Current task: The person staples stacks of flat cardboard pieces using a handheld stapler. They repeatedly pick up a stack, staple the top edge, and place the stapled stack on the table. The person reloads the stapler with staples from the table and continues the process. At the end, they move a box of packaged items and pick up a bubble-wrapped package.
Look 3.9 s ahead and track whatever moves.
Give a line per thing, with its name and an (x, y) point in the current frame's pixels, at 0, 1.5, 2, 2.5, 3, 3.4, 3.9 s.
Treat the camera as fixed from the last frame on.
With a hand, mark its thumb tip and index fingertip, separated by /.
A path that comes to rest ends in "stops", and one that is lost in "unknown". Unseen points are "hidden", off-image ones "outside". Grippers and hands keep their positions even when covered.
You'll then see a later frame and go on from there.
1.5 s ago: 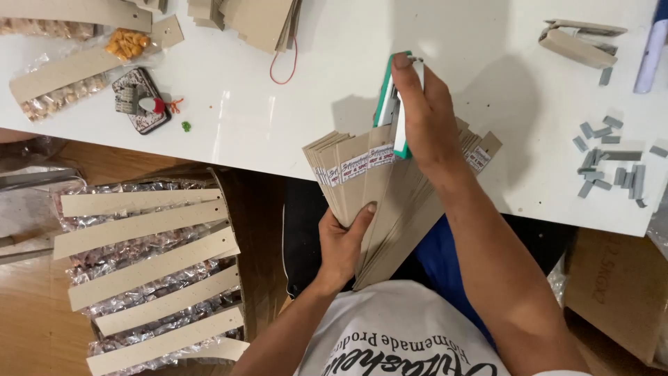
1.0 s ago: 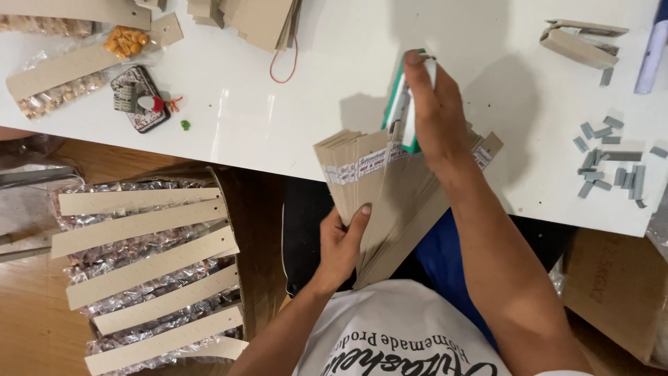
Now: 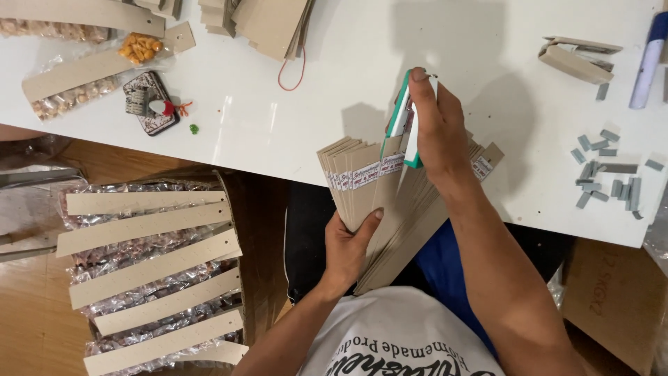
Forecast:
green and white stapler: (409, 118) (396, 122) (400, 118) (408, 118) stops
left hand: (379, 214)/(373, 197) (378, 211)/(372, 199) (373, 209)/(371, 196) (377, 209)/(388, 198) (384, 208)/(381, 199) (375, 207)/(377, 195) (369, 211)/(383, 194)
right hand: (415, 72)/(430, 117) (398, 78)/(415, 118) (401, 79)/(404, 113) (407, 74)/(416, 120) (410, 75)/(425, 115) stops

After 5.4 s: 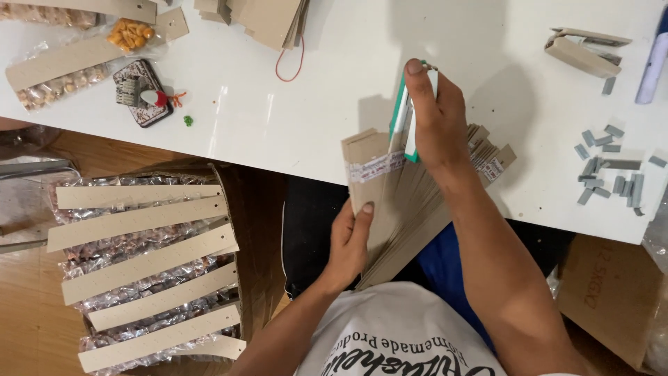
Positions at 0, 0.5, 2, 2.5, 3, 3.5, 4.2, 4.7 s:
green and white stapler: (410, 111) (399, 114) (407, 110) (403, 114) (397, 113) (406, 106) (403, 106) (399, 106)
left hand: (367, 207)/(380, 192) (382, 205)/(377, 195) (364, 208)/(378, 191) (384, 203)/(381, 192) (379, 202)/(376, 186) (373, 199)/(374, 182) (375, 198)/(378, 185) (385, 197)/(387, 190)
right hand: (411, 65)/(432, 107) (398, 68)/(415, 112) (407, 62)/(426, 109) (402, 64)/(424, 112) (397, 69)/(398, 106) (410, 62)/(407, 93) (404, 61)/(397, 92) (396, 60)/(412, 104)

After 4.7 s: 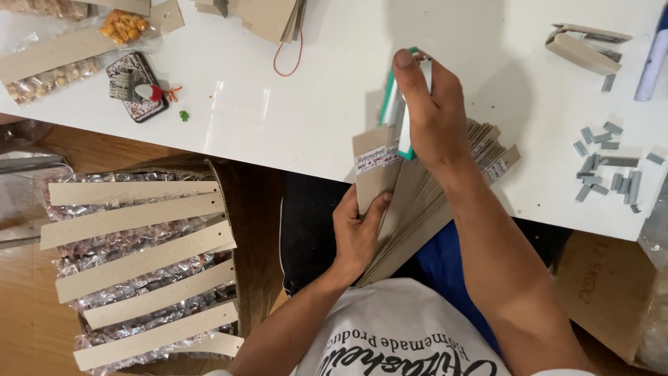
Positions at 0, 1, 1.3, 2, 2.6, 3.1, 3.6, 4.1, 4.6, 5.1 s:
green and white stapler: (402, 103) (523, 184) (459, 251) (497, 160) (532, 139) stops
stack of labelled cardboard strips: (405, 204) (415, 189) (452, 194) (290, 149) (281, 139) (212, 147) (242, 18) outside outside outside
fanned pile of labelled cardboard strips: (269, 17) (269, 17) (269, 17) (269, 17) (269, 17) outside (377, 61) stops
cardboard strip bundle with dark green tie: (211, 7) (211, 7) (211, 7) (211, 7) (211, 7) (211, 7) (211, 7) outside outside outside
left hand: (386, 195)/(388, 187) (388, 210)/(377, 188) (430, 260)/(417, 207) (310, 201)/(272, 172) (275, 202)/(249, 168) (226, 188)/(201, 163) (195, 41)/outside outside outside (401, 102)/(372, 19)
right hand: (400, 55)/(415, 101) (569, 153)/(534, 156) (465, 225)/(462, 204) (475, 161)/(500, 153) outside outside (295, 55)/outside outside outside outside

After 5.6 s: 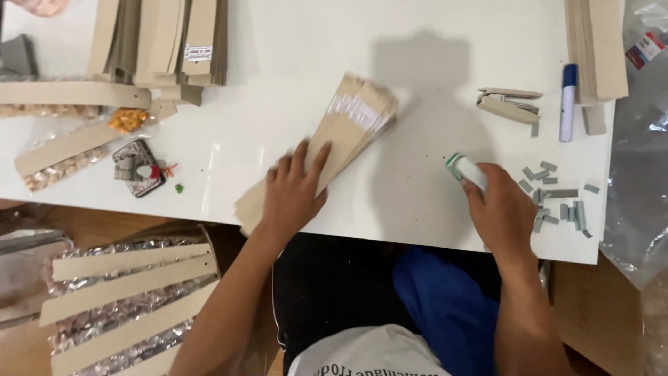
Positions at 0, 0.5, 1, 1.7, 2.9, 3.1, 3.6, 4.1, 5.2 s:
green and white stapler: (470, 174) (452, 192) (454, 192) (409, 174) (451, 158) (430, 163) (424, 166) (418, 162) (414, 158)
fanned pile of labelled cardboard strips: (318, 155) (297, 180) stops
stack of labelled cardboard strips: hidden hidden (340, 209) (376, 251) (379, 245) (377, 244) (381, 245) (371, 243) (375, 241)
left hand: (322, 189)/(330, 143) (300, 212)/(270, 189) (324, 246)/(316, 217) (387, 279)/(366, 228) (390, 259)/(378, 235) (390, 258)/(376, 232) (391, 258)/(385, 235) (379, 252)/(372, 232) (377, 253)/(368, 231)
right hand: (463, 182)/(480, 168) (459, 190)/(461, 183) (458, 189)/(459, 184) (417, 175)/(409, 150) (470, 135)/(457, 133) (450, 136)/(428, 146) (441, 136)/(423, 153) (438, 133)/(433, 159) (432, 129)/(420, 149)

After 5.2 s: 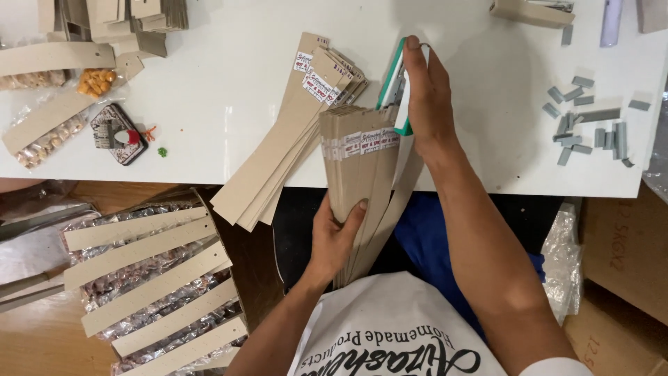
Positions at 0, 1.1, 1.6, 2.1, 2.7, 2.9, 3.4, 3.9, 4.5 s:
green and white stapler: (399, 86) (382, 89) (381, 90) (388, 91) (382, 92) (377, 93) (378, 93) (384, 93) (372, 96)
left hand: (363, 203)/(356, 179) (364, 205)/(347, 178) (361, 204)/(349, 181) (355, 209)/(359, 182) (358, 205)/(351, 182) (362, 206)/(350, 182) (357, 205)/(348, 185) (351, 210)/(360, 191) (360, 205)/(346, 183)
right hand: (413, 40)/(403, 72) (393, 42)/(402, 80) (390, 46)/(384, 73) (392, 42)/(407, 86) (390, 44)/(378, 70) (385, 42)/(396, 83) (388, 45)/(389, 80) (391, 42)/(402, 88) (378, 42)/(384, 85)

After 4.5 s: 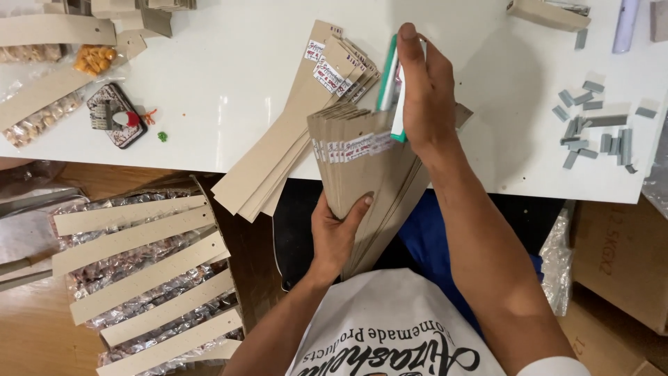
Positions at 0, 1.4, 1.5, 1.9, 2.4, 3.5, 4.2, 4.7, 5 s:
green and white stapler: (395, 87) (395, 87) (402, 84) (394, 89) (390, 91) (392, 90) (387, 87) (393, 87) (380, 94)
left hand: (369, 199)/(355, 177) (366, 198)/(364, 175) (367, 199)/(361, 173) (370, 201)/(354, 174) (364, 199)/(354, 176) (359, 200)/(364, 177) (365, 197)/(346, 169) (355, 199)/(364, 181) (360, 198)/(351, 177)
right hand: (408, 30)/(406, 77) (407, 33)/(405, 75) (421, 31)/(403, 68) (408, 32)/(410, 74) (403, 39)/(393, 64) (396, 33)/(408, 84) (398, 35)/(393, 72) (400, 33)/(404, 82) (391, 40)/(396, 78)

